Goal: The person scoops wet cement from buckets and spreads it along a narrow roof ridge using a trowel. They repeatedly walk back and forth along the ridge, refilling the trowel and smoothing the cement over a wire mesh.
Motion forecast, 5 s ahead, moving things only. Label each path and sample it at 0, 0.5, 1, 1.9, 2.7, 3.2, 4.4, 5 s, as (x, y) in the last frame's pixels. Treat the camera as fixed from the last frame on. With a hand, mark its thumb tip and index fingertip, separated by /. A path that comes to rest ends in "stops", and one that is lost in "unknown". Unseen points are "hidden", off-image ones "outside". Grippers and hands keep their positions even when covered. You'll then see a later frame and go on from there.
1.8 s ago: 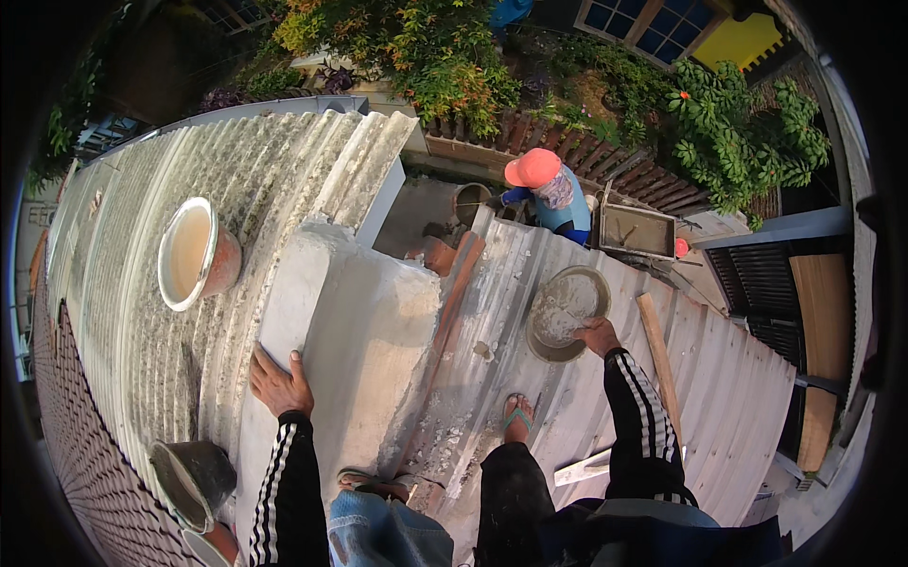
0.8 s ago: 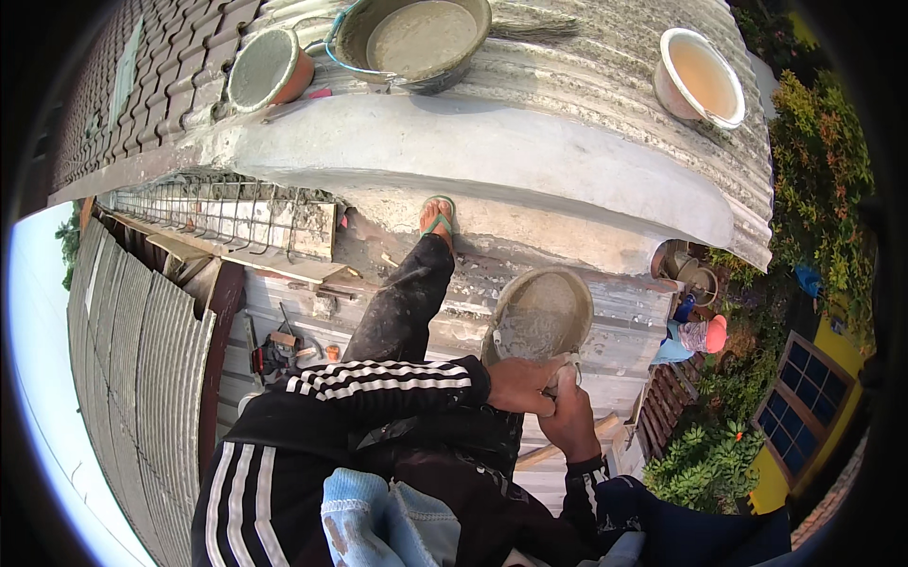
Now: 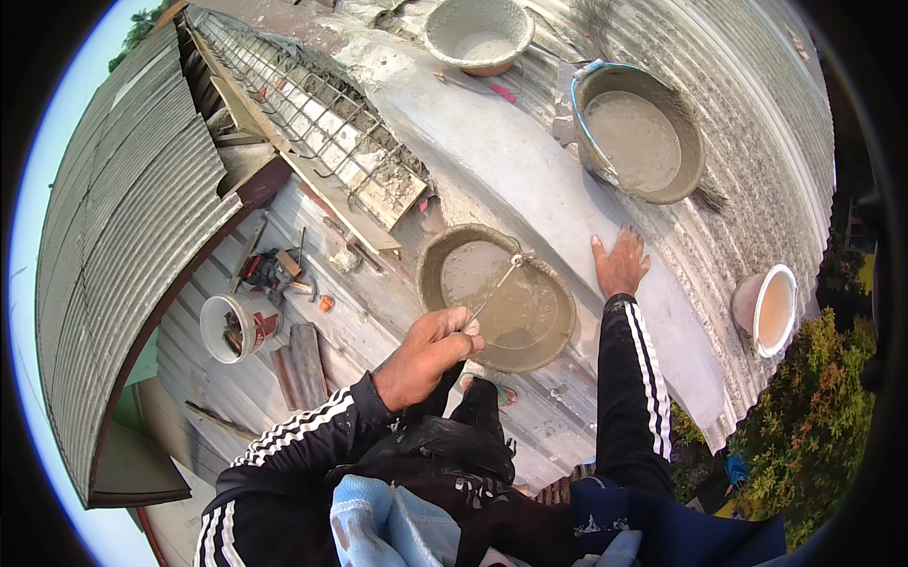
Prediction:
cement bucket with wire handle: (497, 298) (406, 182) (351, 212) (356, 268) (358, 274) (354, 287) (343, 323) (268, 247)
cement bucket with blue handle: (637, 133) (637, 133) (637, 133) (637, 133) (621, 110) outside (289, 2) outside
left hand: (478, 343)/(466, 348) (322, 217)/(333, 241) (272, 260)/(289, 277) (293, 344)/(312, 351) (302, 339)/(324, 346) (313, 348)/(334, 356) (306, 388)/(325, 387) (236, 295)/(247, 301)
right hand: (597, 242)/(629, 227) (593, 265)/(629, 245) (553, 245)/(604, 213) (570, 130)/(595, 121) (664, 79)/(676, 94) outside outside outside

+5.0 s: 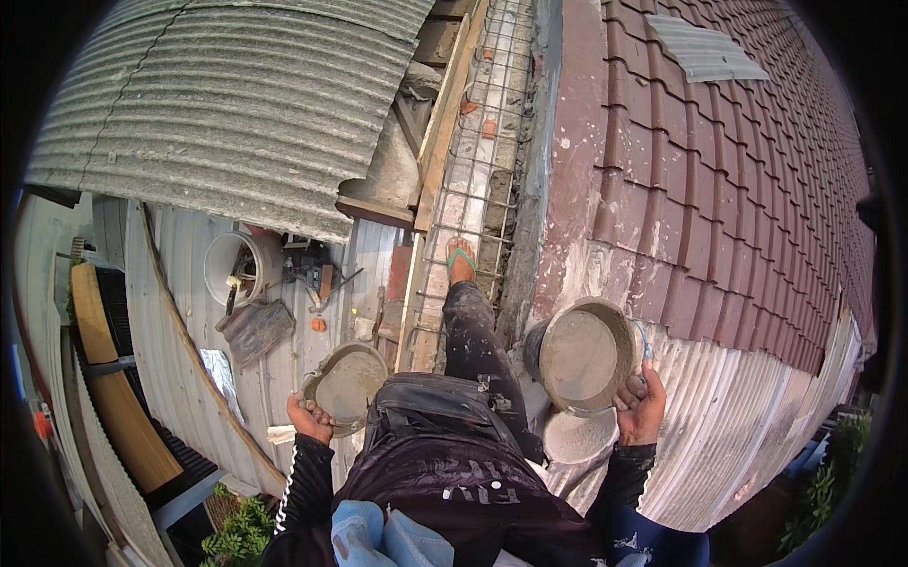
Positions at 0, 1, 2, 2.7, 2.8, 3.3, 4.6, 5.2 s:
cement bucket with wire handle: (348, 386) (380, 127) (414, 41) outside outside outside outside outside
cement bucket with blue handle: (585, 356) (597, 30) outside outside outside outside stops
left hand: (298, 392)/(305, 410) (326, 142)/(331, 153) (386, 39)/(396, 39) outside outside outside outside outside
right hand: (648, 362)/(642, 377) (657, 13)/(647, 18) outside outside outside outside outside outside

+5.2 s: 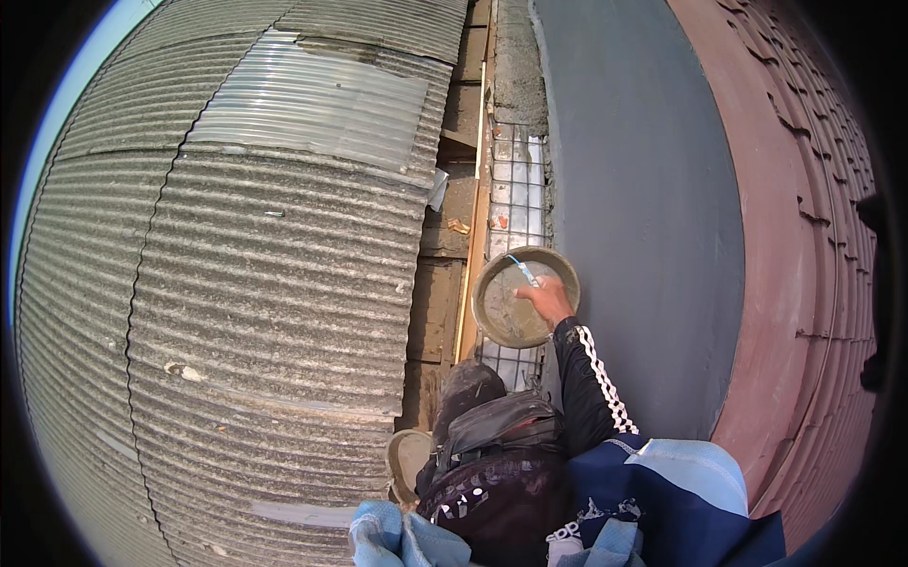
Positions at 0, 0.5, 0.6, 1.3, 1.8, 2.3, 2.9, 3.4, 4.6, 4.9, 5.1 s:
cement bucket with wire handle: (409, 464) (433, 387) (432, 372) (433, 228) (470, 138) (494, 75) (518, 83) (524, 88) (517, 107) stops
cement bucket with blue handle: (525, 296) (521, 227) (520, 219) (516, 156) (515, 154) (528, 157) (515, 157) stops
left hand: (374, 501)/(385, 510) (401, 417)/(412, 426) (400, 400)/(411, 410) (401, 239)/(408, 247) (442, 128)/(443, 132) (488, 62)/(487, 65) (515, 72)/(514, 75) (523, 73)/(524, 74) (503, 94)/(502, 98) (466, 139)/(460, 142) (426, 216)/(423, 225)
right hand: (517, 291)/(531, 296) (527, 219)/(533, 221) (529, 213)/(534, 214) (516, 157)/(521, 160) (514, 163)/(518, 165) (525, 160)/(525, 165) (518, 153)/(522, 151) (513, 152)/(516, 152) (511, 170)/(515, 171) (515, 180)/(520, 183) (527, 182)/(532, 186)

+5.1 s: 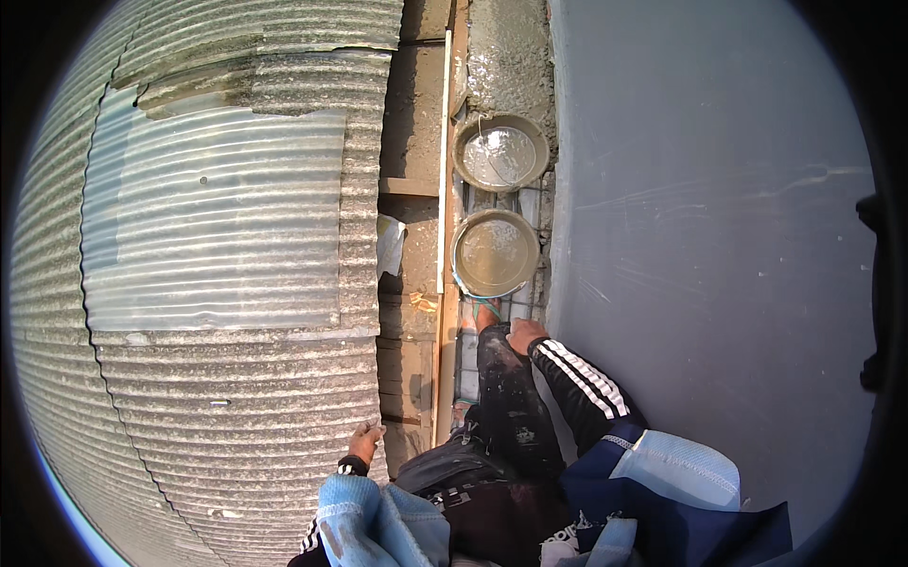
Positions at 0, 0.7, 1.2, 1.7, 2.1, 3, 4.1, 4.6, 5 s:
left hand: (378, 427)/(378, 421) (483, 523)/(487, 517) outside outside outside outside outside stops
right hand: (507, 335)/(514, 329) (434, 349)/(433, 341) (355, 414)/(357, 403) (372, 424)/(368, 417) (376, 512)/(377, 508) outside outside outside outside

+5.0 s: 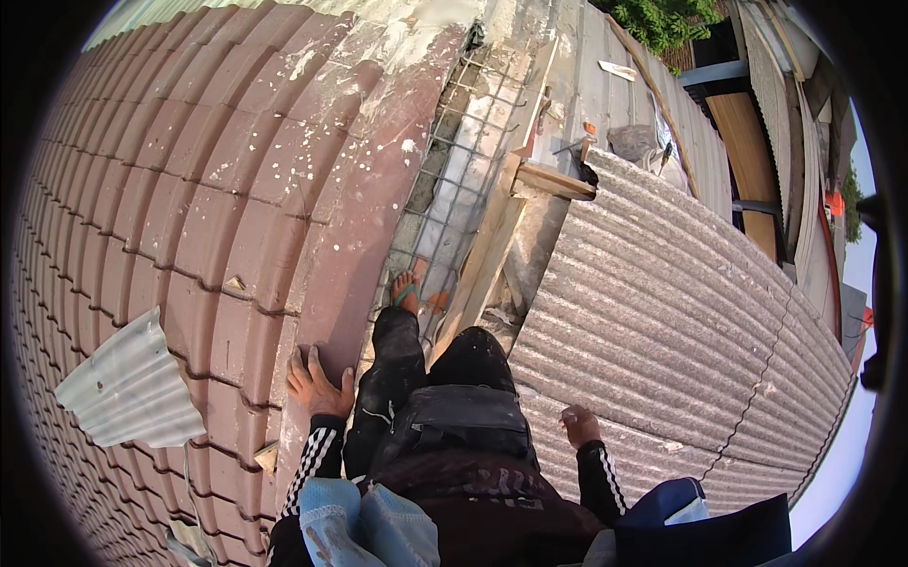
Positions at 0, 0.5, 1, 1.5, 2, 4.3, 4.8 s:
left hand: (346, 372)/(307, 346) (412, 174)/(373, 133) (497, 2)/outside outside outside outside (482, 22)/(443, 3)
right hand: (564, 415)/(562, 417) (560, 391)/(563, 390) (606, 157)/(603, 160) (624, 193)/(625, 205) (600, 26)/(602, 29) unknown

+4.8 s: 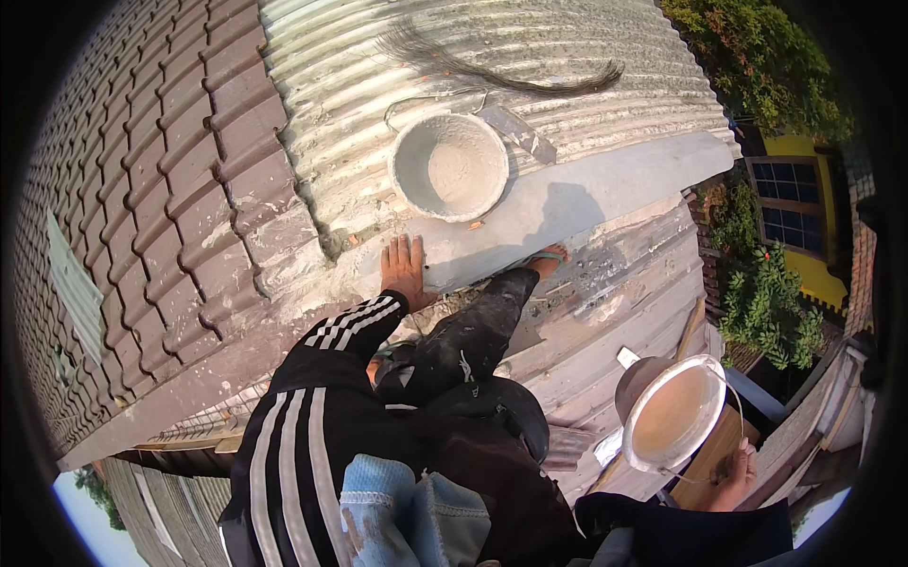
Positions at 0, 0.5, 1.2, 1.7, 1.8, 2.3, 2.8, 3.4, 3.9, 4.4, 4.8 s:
white-rimmed water bucket: (671, 411) (542, 478) (489, 387) (403, 415) (376, 420) (207, 406) (142, 468) (168, 492) (172, 500) (156, 495) (141, 487)
left hand: (433, 295)/(415, 237) (436, 290)/(415, 231) (437, 291)/(418, 234) (338, 329)/(310, 287) (294, 346)/(259, 313) (252, 361)/(220, 346) (167, 459)/(181, 430) (179, 504)/(179, 495) (181, 511)/(183, 505) (164, 517)/(169, 514) (141, 511)/(134, 498)
right hand: (746, 441)/(736, 458) (585, 503)/(570, 515) (504, 427)/(496, 439) (422, 477)/(433, 489) (396, 483)/(409, 497) (206, 447)/(220, 447) (130, 483)/(125, 480) (154, 531)/(149, 525) (155, 527)/(153, 525) (141, 520)/(140, 518) (135, 503)/(134, 501)

